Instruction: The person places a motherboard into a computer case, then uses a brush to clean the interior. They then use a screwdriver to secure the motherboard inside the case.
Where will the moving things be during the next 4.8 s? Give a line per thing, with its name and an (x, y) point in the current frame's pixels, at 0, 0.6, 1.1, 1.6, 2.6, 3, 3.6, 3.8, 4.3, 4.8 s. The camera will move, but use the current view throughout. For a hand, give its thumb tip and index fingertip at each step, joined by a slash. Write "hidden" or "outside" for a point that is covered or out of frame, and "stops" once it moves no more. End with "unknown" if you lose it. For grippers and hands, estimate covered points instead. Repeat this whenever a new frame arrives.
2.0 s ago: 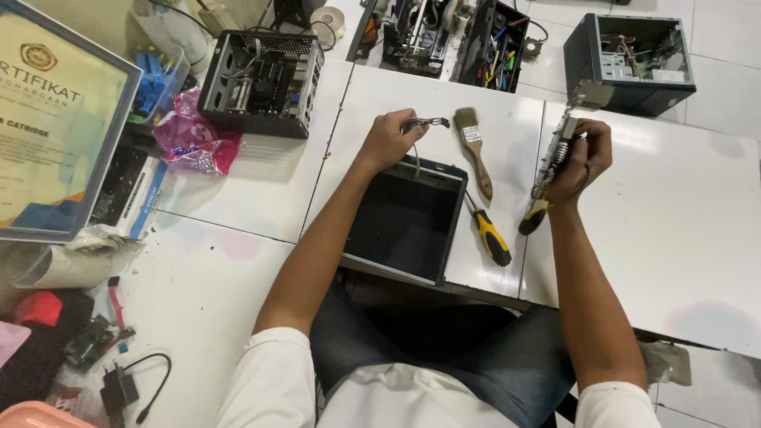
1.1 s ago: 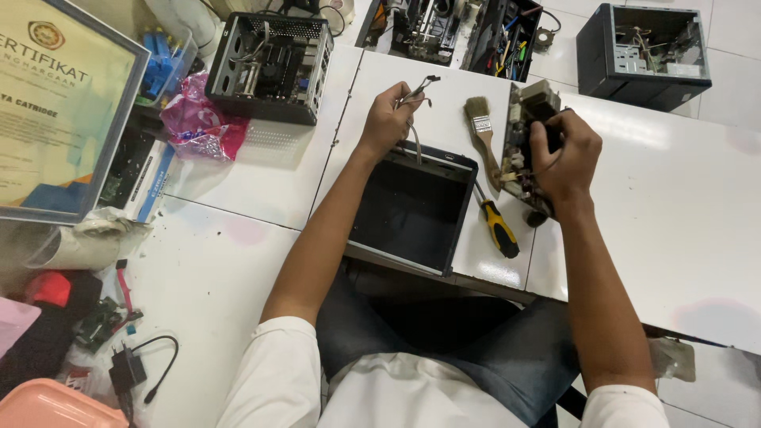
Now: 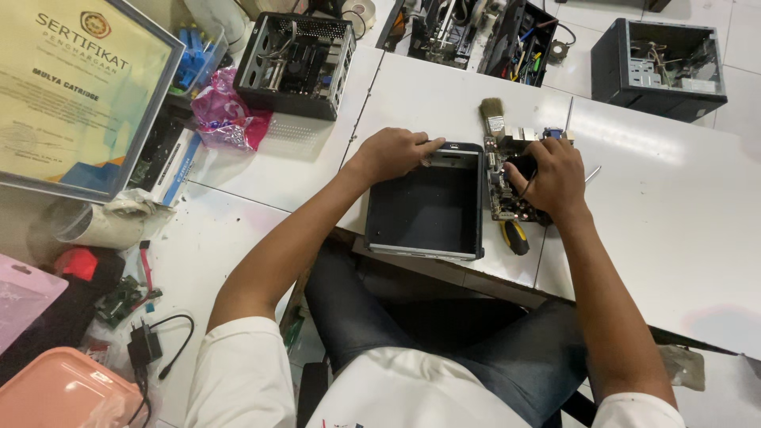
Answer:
motherboard with black fan: (524, 176) (529, 174) (526, 177) (526, 176) (494, 172) (454, 181) (443, 182) (431, 189) (439, 186) (438, 202)
small black computer case: (426, 202) (433, 199) (433, 199) (433, 199) (426, 205) (421, 210) (437, 207) (434, 214) (439, 206) (444, 206)
bundle of thin wires: (426, 146) (422, 150) (409, 140) (409, 140) (406, 137) (406, 134) (413, 135) stops
left hand: (418, 163)/(440, 143) (419, 172)/(424, 151) (429, 140)/(404, 139) (427, 139)/(404, 140) (425, 142)/(405, 141) (429, 143)/(406, 139) (425, 143)/(415, 143) (431, 143)/(414, 144) (423, 141)/(413, 141) (434, 147)/(416, 140)
right hand: (506, 166)/(528, 156) (517, 189)/(528, 153) (535, 185)/(533, 154) (510, 175)/(547, 153) (486, 199)/(518, 153) (465, 221)/(465, 169) (457, 200)/(432, 209) (468, 210)/(428, 203) (477, 149)/(476, 149) (423, 132)/(444, 154)

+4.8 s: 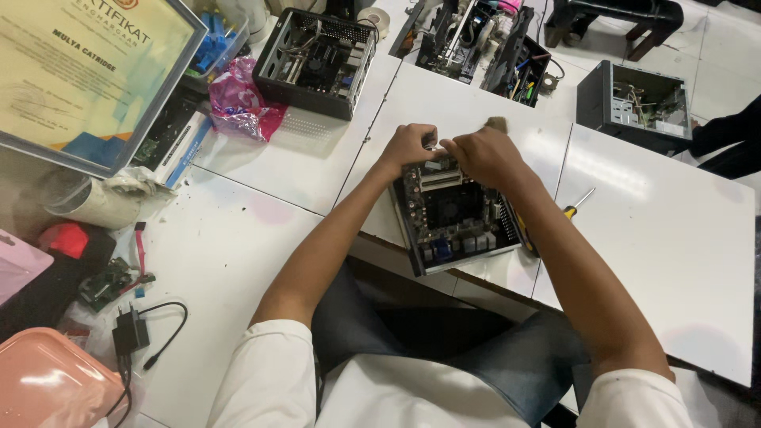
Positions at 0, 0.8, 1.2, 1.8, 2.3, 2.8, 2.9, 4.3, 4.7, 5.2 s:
bundle of thin wires: (430, 143) (428, 140) (442, 132) (424, 131) (443, 136) (430, 137) (425, 134) (438, 160) (444, 162) (452, 160)
left hand: (449, 155)/(431, 146) (450, 152)/(430, 148) (453, 148)/(441, 140) (444, 149)/(427, 142) (452, 145)/(442, 135) (453, 141)/(435, 138) (451, 136)/(433, 134) (446, 161)/(440, 156) (451, 163)/(447, 146) (456, 216)/(453, 184)
right hand: (445, 138)/(461, 161) (430, 221)/(464, 180) (426, 210)/(461, 184) (438, 205)/(461, 184) (435, 209)/(460, 190) (441, 204)/(466, 190) (440, 201)/(464, 186) (427, 211)/(452, 187) (481, 180)/(491, 171) (481, 154)/(479, 136)

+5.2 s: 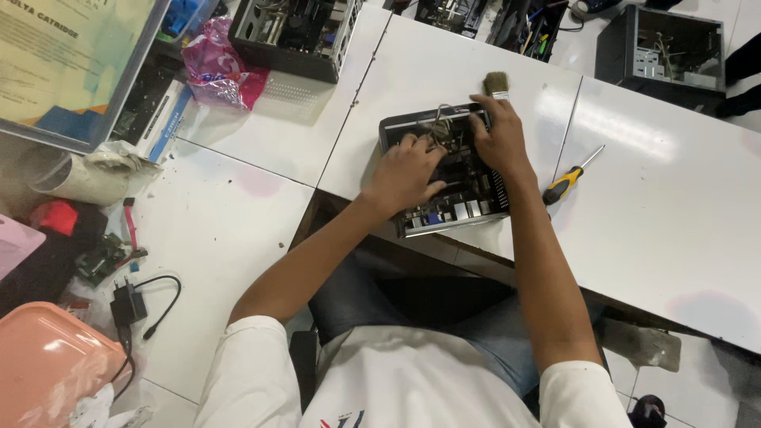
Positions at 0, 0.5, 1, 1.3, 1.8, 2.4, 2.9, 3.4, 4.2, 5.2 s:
bundle of thin wires: (441, 122) (454, 105) (456, 117) (458, 121) (459, 122) (453, 131) (452, 135) (453, 152) stops
wooden-handled paintbrush: (498, 92) (498, 92) (498, 92) (498, 92) (498, 92) (498, 92) (498, 92) (502, 115) (491, 83) (493, 86)
left hand: (444, 184)/(441, 149) (440, 187)/(440, 152) (442, 191)/(437, 158) (449, 191)/(444, 154) (449, 190)/(443, 157) (469, 228)/(451, 155) (467, 229)/(451, 152) (458, 249)/(449, 166) (454, 237)/(454, 160) (454, 238)/(455, 163)
right hand: (473, 115)/(471, 94) (469, 111)/(465, 106) (459, 114)/(456, 103) (466, 115)/(454, 106) (464, 108)/(454, 105) (460, 107)/(457, 107) (461, 106)/(459, 106) (500, 123)/(509, 117) (492, 100)/(496, 96) (493, 102)/(495, 99)

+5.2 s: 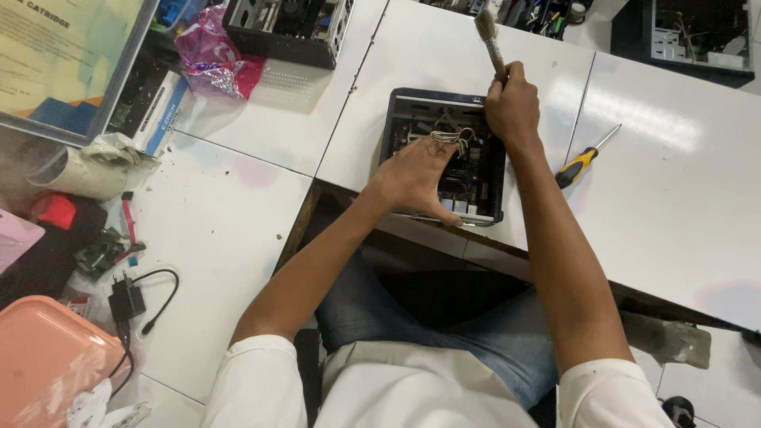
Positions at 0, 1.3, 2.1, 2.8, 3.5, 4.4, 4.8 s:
left hand: (459, 226)/(459, 147) (463, 227)/(463, 149) (467, 228)/(468, 145) (465, 229)/(463, 151) (500, 195)/(467, 152) (498, 233)/(476, 154) (499, 233)/(475, 154)

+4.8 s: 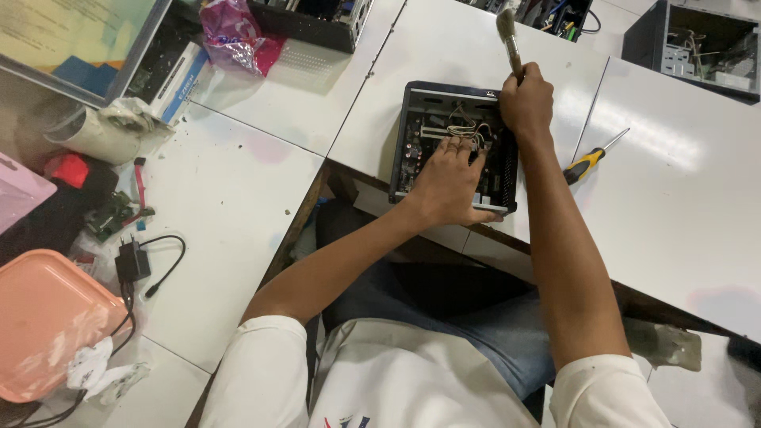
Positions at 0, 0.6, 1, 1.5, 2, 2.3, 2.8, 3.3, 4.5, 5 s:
left hand: (503, 222)/(486, 144) (499, 218)/(477, 148) (499, 218)/(479, 147) (476, 221)/(459, 147) (475, 220)/(462, 147) (473, 216)/(462, 149) (472, 216)/(467, 143) (475, 213)/(469, 146) (473, 216)/(471, 145) (470, 216)/(476, 142)

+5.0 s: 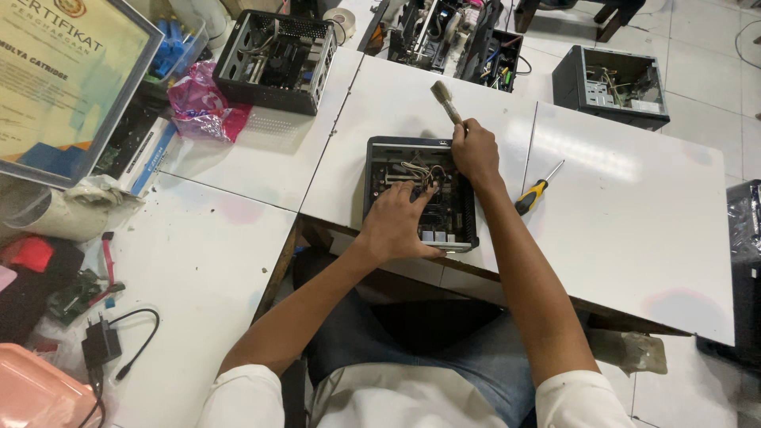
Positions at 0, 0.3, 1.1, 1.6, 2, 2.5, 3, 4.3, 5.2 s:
wooden-handled paintbrush: (452, 112) (452, 112) (452, 111) (452, 112) (452, 112) (452, 112) (452, 113) (451, 113) (478, 134)
right hand: (458, 126)/(460, 128) (459, 126)/(460, 128) (459, 126)/(460, 128) (459, 126)/(460, 128) (458, 127)/(459, 128) (458, 127)/(460, 128) (459, 127)/(459, 128) (459, 127)/(459, 128) (476, 134)/(479, 143)

